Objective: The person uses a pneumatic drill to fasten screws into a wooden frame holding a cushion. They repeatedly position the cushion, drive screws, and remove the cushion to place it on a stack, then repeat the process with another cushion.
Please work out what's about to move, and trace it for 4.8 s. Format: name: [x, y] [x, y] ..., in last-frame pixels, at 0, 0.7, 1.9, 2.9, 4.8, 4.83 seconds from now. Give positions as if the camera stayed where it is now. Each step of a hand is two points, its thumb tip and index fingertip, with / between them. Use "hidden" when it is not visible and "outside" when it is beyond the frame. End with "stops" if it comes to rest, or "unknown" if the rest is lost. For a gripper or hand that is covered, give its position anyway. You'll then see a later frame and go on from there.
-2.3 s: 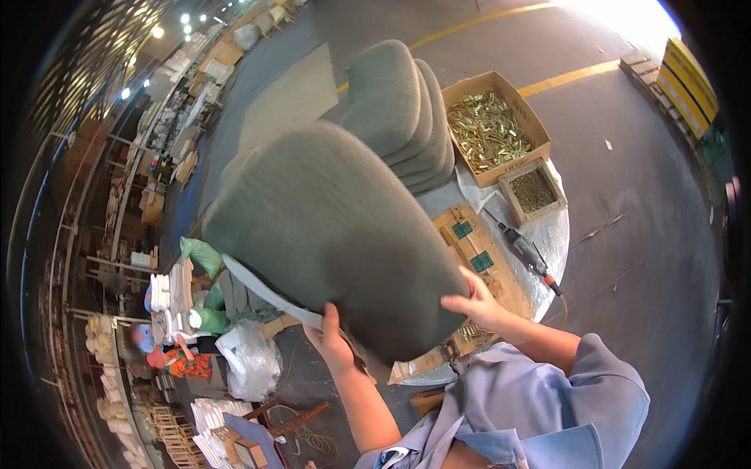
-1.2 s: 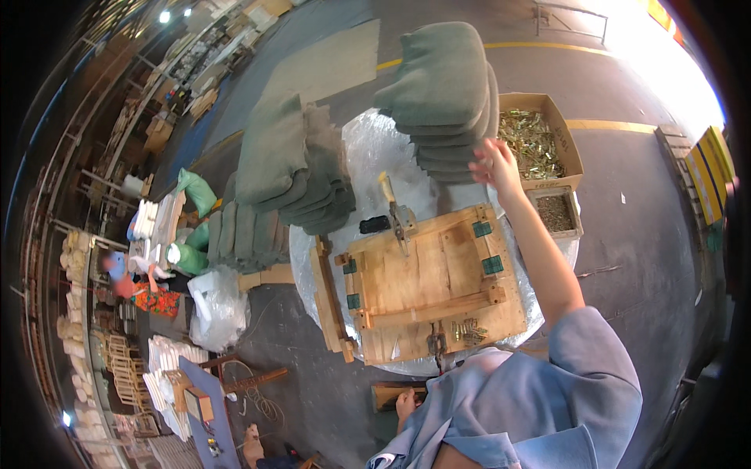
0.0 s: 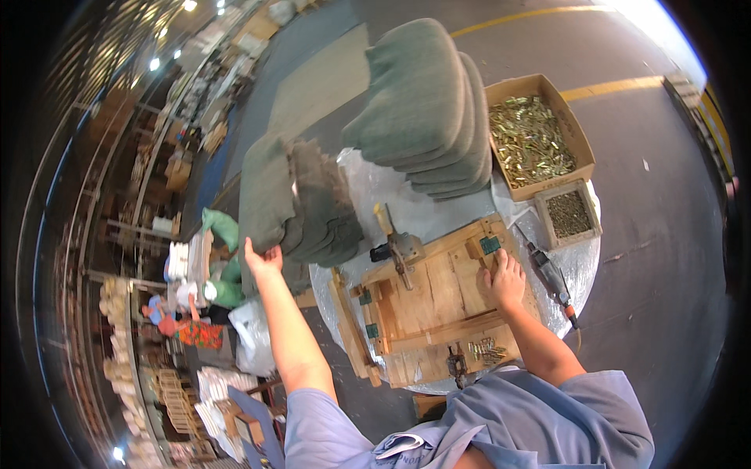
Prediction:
green upholstered cushion: [265, 197] [259, 240] [406, 405] [482, 319] [431, 298] [431, 297]
left hand: [242, 239]/[259, 245] [278, 315]/[280, 301] [414, 417]/[409, 400] [389, 327]/[364, 322] [482, 318]/[500, 287] [481, 318]/[498, 288]
right hand: [486, 275]/[500, 251] [489, 275]/[504, 252] outside/[369, 468] [561, 315]/[553, 307] [498, 280]/[496, 253] [497, 282]/[494, 250]

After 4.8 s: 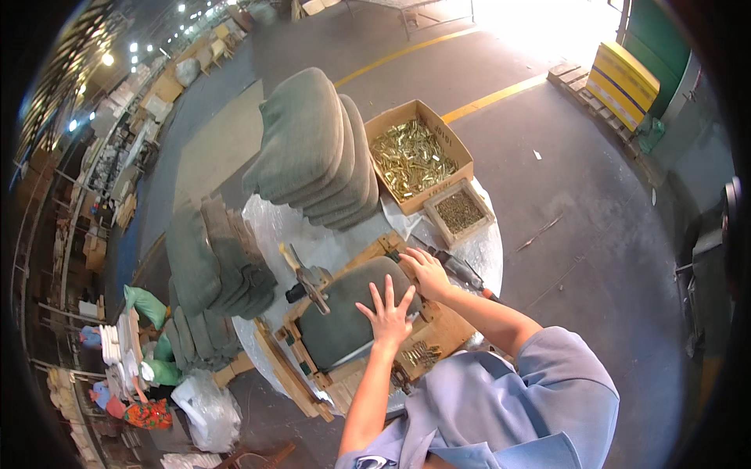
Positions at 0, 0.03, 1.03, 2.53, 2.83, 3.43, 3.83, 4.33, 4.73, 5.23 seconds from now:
red-handled toggle clamp: [400, 376] [400, 376] [400, 376] [400, 376] [400, 376] [400, 376] [400, 376] [413, 366] stops
left hand: [408, 321]/[415, 287] [406, 321]/[414, 288] [406, 269]/[386, 254] [321, 349]/[306, 348] [297, 327]/[294, 328] [312, 310]/[301, 297] [312, 304]/[302, 293] [385, 351]/[379, 337] [378, 359]/[371, 346] [387, 351]/[379, 335]
right hand: [413, 283]/[404, 259] [413, 285]/[401, 256] [411, 264]/[419, 258] [361, 257]/[360, 248] [360, 260]/[359, 247] [363, 265]/[359, 251] [374, 291]/[370, 276] [421, 398]/[431, 386] stops

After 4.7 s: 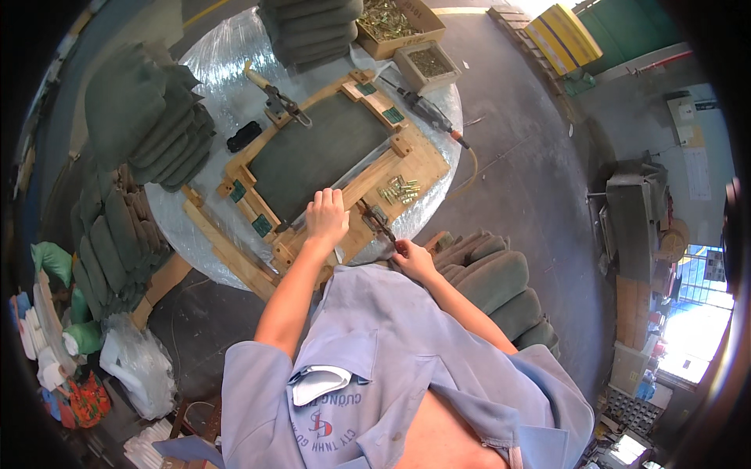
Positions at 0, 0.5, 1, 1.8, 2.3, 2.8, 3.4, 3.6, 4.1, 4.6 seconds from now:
red-handled toggle clamp: [379, 223] [383, 225] [362, 208] [378, 219] [380, 223] [379, 225] [359, 205] [357, 206] [359, 199] [349, 190]
left hand: [346, 213]/[339, 196] [353, 204]/[344, 185] [349, 193]/[338, 164] [341, 184]/[339, 165] [337, 184]/[336, 168] [337, 192]/[337, 173] [340, 188]/[341, 172] [341, 190]/[342, 173] [337, 192]/[339, 173] [333, 186]/[332, 168]
right hand: [392, 254]/[397, 244] [392, 255]/[401, 241] [357, 206]/[364, 201] [387, 231]/[398, 238] [418, 217]/[420, 217] [402, 234]/[402, 243] [368, 206]/[373, 203] [363, 206]/[371, 207] [357, 197]/[367, 204] [340, 182]/[355, 190]

